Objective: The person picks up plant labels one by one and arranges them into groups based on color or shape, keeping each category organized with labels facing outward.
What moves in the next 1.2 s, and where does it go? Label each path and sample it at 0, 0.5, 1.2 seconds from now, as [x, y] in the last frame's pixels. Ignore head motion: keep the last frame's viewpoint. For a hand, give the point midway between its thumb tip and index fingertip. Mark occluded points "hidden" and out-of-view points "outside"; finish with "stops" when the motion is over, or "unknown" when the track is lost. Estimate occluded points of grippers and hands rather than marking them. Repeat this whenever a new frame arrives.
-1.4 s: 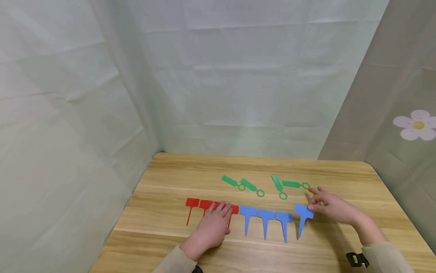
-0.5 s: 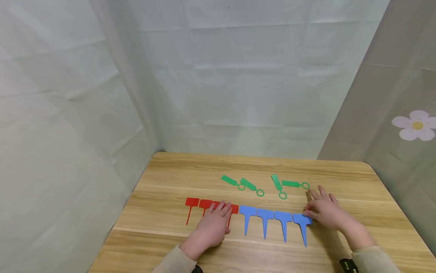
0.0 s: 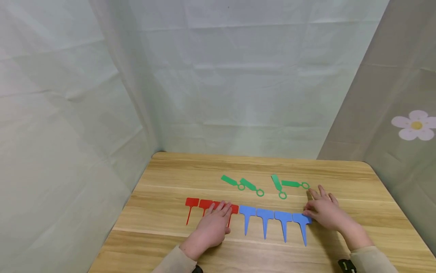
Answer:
right hand: [298, 216] [298, 215] [289, 208]

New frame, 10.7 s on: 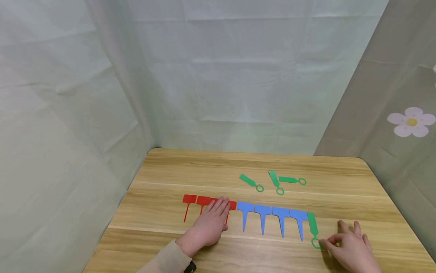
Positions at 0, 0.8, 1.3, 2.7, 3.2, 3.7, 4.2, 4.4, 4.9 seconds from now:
right hand: [314, 244] [318, 237] [317, 228] [272, 198] [252, 188] stops

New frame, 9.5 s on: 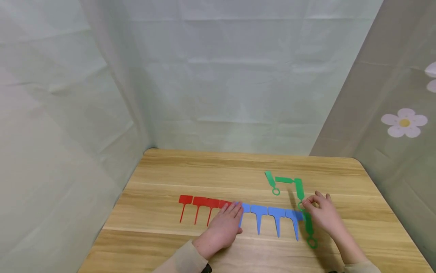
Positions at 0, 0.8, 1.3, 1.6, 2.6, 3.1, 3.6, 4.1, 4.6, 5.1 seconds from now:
green ring-ended plant label: hidden [321, 221] [320, 228] [320, 230] stops

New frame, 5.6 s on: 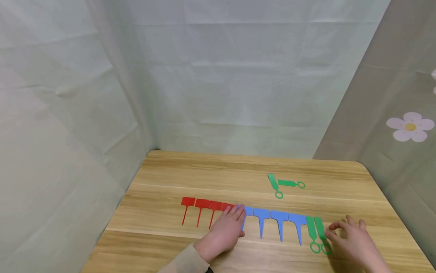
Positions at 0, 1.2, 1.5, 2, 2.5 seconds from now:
right hand: [320, 231] [298, 206] [293, 203] [282, 196] [269, 185]

